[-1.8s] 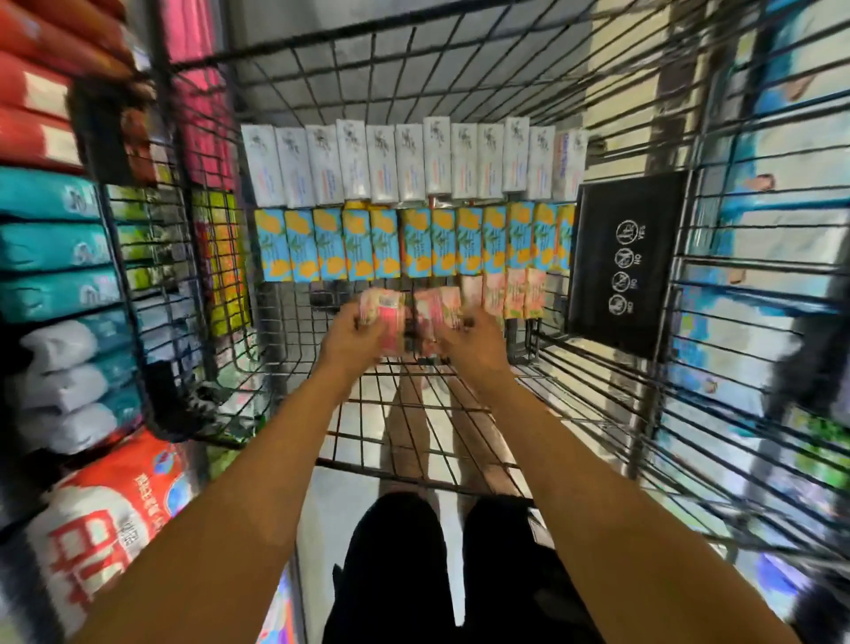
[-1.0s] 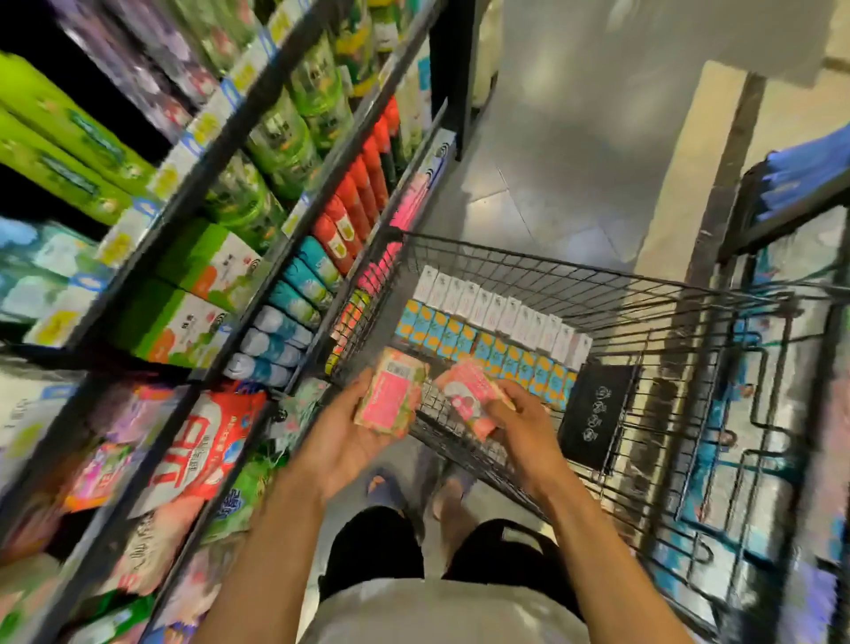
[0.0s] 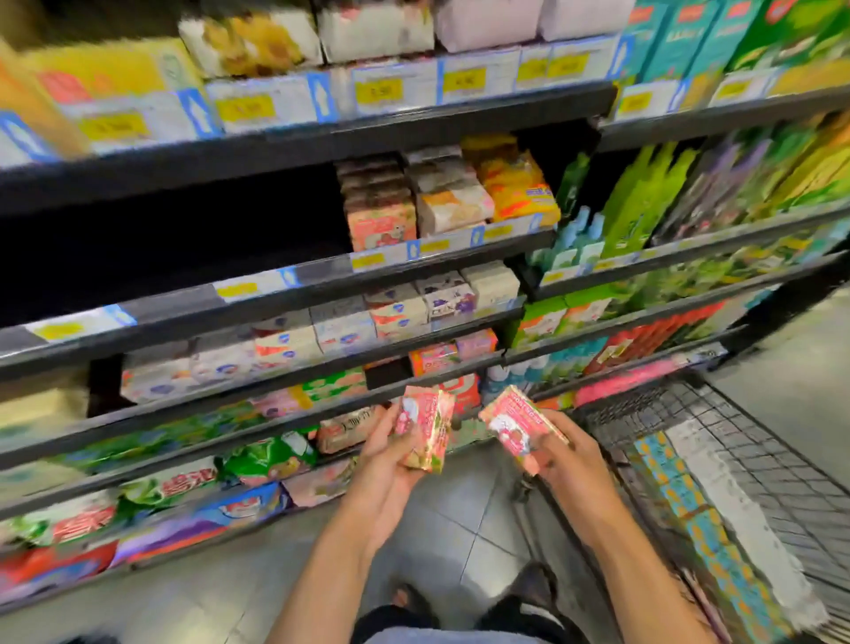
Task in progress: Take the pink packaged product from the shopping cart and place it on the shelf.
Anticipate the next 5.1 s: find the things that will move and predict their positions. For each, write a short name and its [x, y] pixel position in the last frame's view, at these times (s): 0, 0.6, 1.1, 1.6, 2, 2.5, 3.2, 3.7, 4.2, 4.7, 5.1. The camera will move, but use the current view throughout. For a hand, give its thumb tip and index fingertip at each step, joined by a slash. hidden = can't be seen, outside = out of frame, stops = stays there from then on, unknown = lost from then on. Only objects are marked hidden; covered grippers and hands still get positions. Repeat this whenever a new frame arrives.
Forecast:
pink soap box: [425, 428] [350, 388] [332, 343] [298, 332] [303, 331] [309, 337] [268, 233] [295, 203] [300, 196] stops
pink soap box: [521, 428] [446, 355] [406, 254] [369, 222] [373, 231] [380, 228] stops
left hand: [429, 432]/[411, 402] [357, 384]/[338, 367] [342, 342]/[307, 318] [302, 331]/[281, 308] [302, 334]/[286, 309] [309, 340]/[290, 316] [267, 242]/[238, 212] [287, 211]/[271, 183] [291, 202]/[280, 179] [300, 194]/[287, 174] [290, 209]/[279, 170]
right hand: [530, 438]/[520, 421] [448, 362]/[450, 341] [417, 263]/[410, 227] [379, 222]/[371, 186] [384, 228]/[373, 198] [401, 234]/[388, 207] [367, 275]/[353, 222] [356, 281]/[353, 217] [352, 282]/[353, 217] [356, 283]/[355, 217] [357, 286]/[360, 221]

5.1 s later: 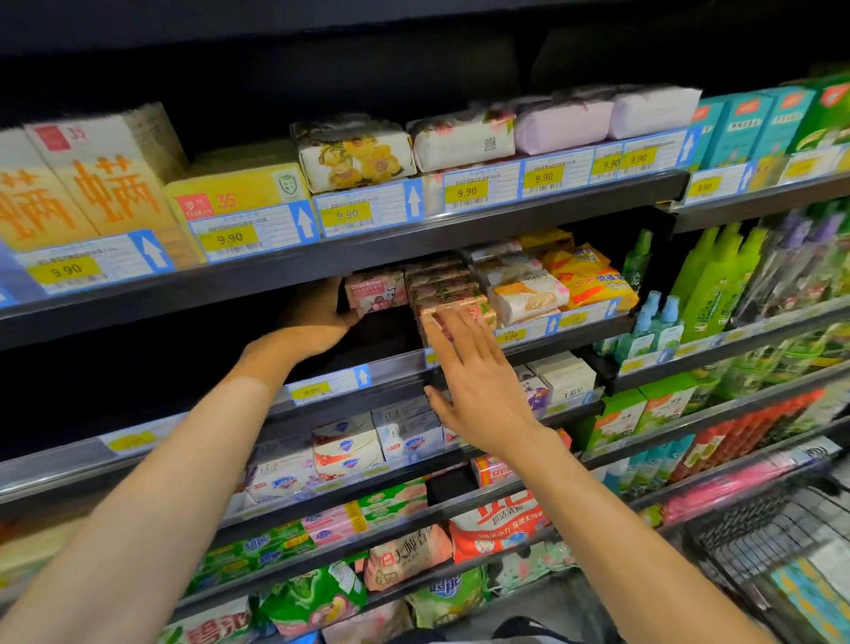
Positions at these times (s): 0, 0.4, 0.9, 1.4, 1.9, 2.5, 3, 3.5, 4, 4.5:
left hand: [362, 310]/[352, 276] [378, 393]/[379, 340] [598, 520]/[589, 461] outside outside outside outside outside outside outside
right hand: [432, 383]/[436, 315] [449, 392]/[461, 330] [697, 524]/[743, 466] outside outside outside outside outside outside outside

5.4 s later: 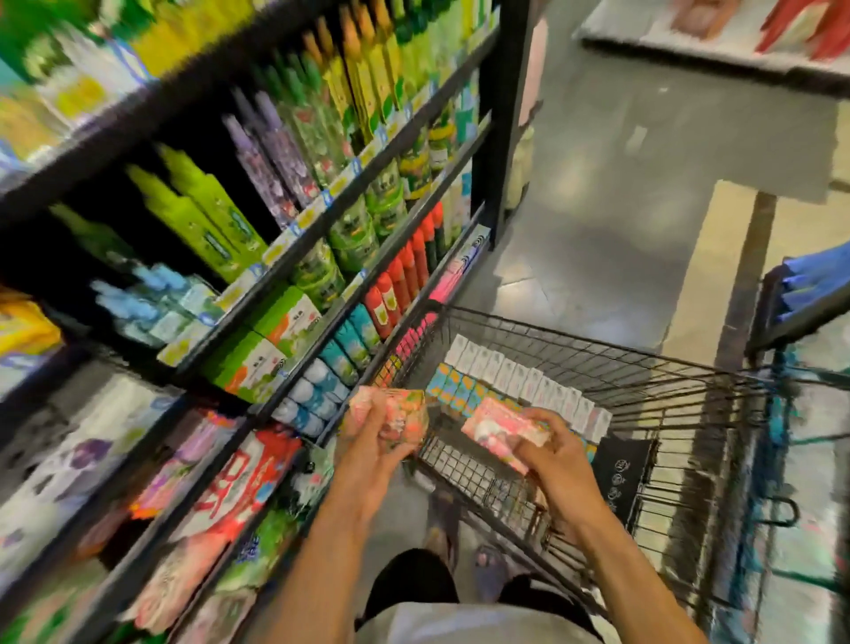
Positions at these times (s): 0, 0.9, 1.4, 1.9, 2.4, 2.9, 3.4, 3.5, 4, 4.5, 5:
pink soap box: [386, 414] outside outside outside outside outside outside outside outside outside outside
pink soap box: [505, 433] [168, 598] outside outside outside outside outside outside outside outside outside
left hand: [387, 400]/[391, 397] outside outside outside outside outside outside outside outside outside outside
right hand: [503, 440]/[515, 414] outside/[177, 561] outside outside outside outside outside outside outside outside outside

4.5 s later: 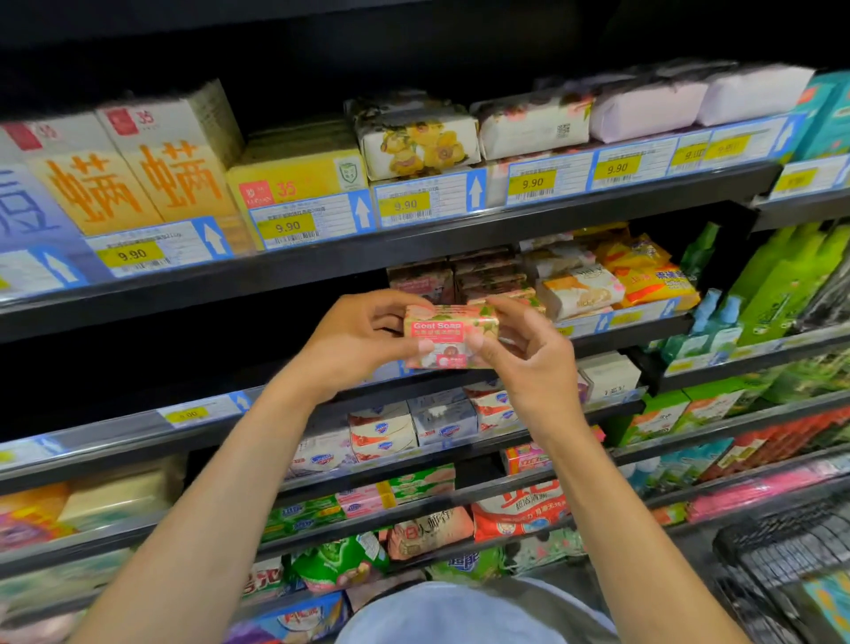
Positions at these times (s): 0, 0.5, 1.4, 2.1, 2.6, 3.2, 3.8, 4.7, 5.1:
pink soap box: [450, 337] [416, 308] [425, 303] stops
left hand: [428, 347]/[430, 309] [401, 321]/[398, 288] [405, 317]/[403, 290] [437, 422]/[434, 364] [581, 600]/[573, 521] outside outside outside outside
right hand: [473, 334]/[487, 301] [480, 358]/[494, 309] [479, 356]/[493, 309] [520, 399]/[542, 351] outside/[763, 599] outside outside outside outside

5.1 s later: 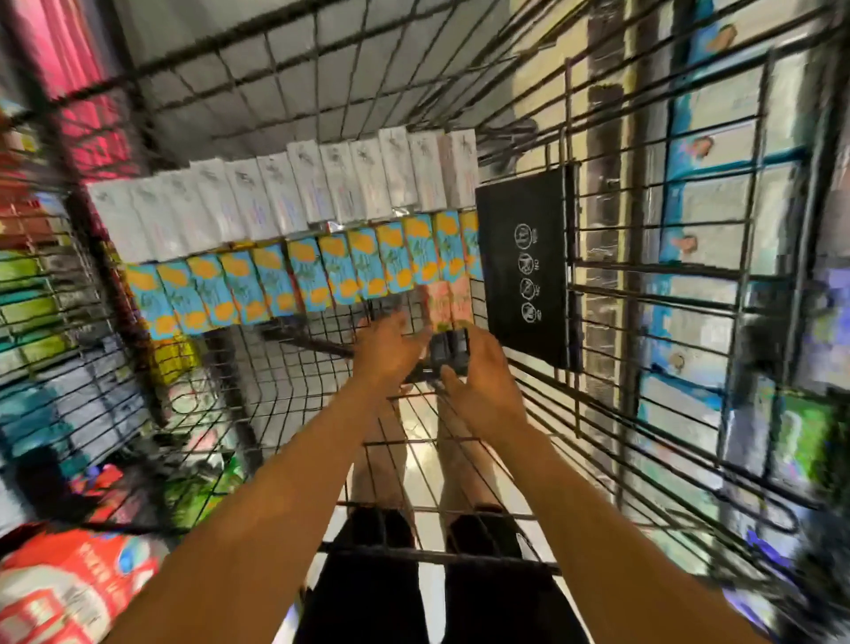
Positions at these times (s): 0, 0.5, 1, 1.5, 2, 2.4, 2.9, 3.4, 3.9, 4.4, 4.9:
pink soap box: [438, 304] [435, 299] [424, 310] [350, 342] [260, 405] outside hidden hidden hidden hidden hidden
pink soap box: [461, 300] [461, 300] [461, 300] [451, 295] [398, 372] outside hidden hidden hidden hidden hidden
left hand: [432, 331]/[409, 322] [443, 305]/[431, 304] [431, 325]/[418, 303] [370, 367]/[340, 336] [268, 393]/[250, 377] outside unknown
right hand: [444, 371]/[465, 328] [447, 359]/[459, 323] [451, 347]/[458, 311] [441, 310]/[472, 301] [399, 394]/[417, 377] outside/[346, 641] unknown

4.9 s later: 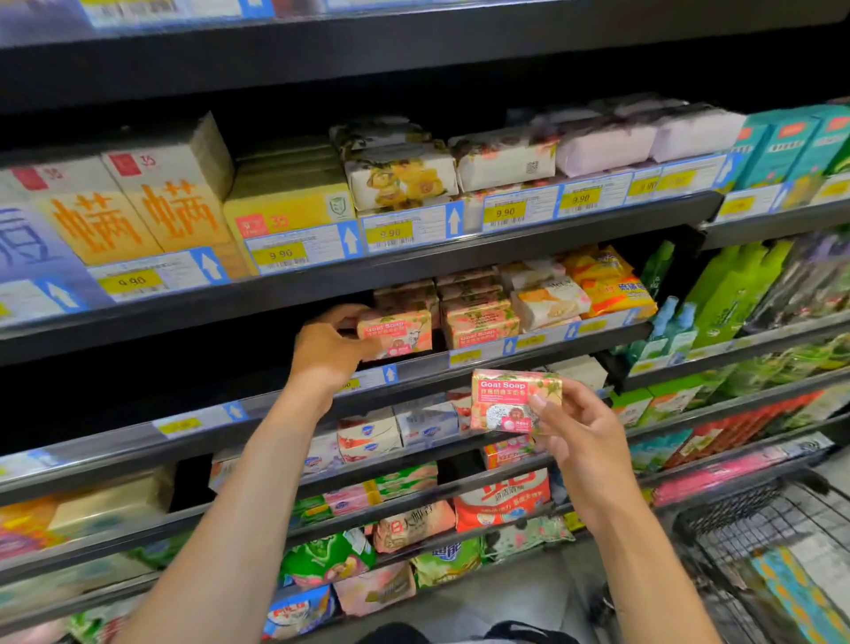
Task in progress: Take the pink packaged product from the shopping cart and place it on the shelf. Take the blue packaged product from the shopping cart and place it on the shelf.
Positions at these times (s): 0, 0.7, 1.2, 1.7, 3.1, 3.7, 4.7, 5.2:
pink soap box: [515, 402] [493, 412] [485, 408] [423, 357] [419, 346] [414, 349] hidden hidden
left hand: [389, 339]/[377, 314] [398, 343]/[377, 318] [391, 329]/[382, 310] [403, 377]/[399, 339] [387, 365]/[386, 335] [462, 510]/[461, 452] outside/[849, 552] outside/[844, 535]
right hand: [535, 397]/[542, 376] [508, 413]/[517, 390] [501, 409]/[513, 382] [451, 357]/[458, 328] [456, 364]/[466, 313] [525, 500]/[550, 452] outside outside

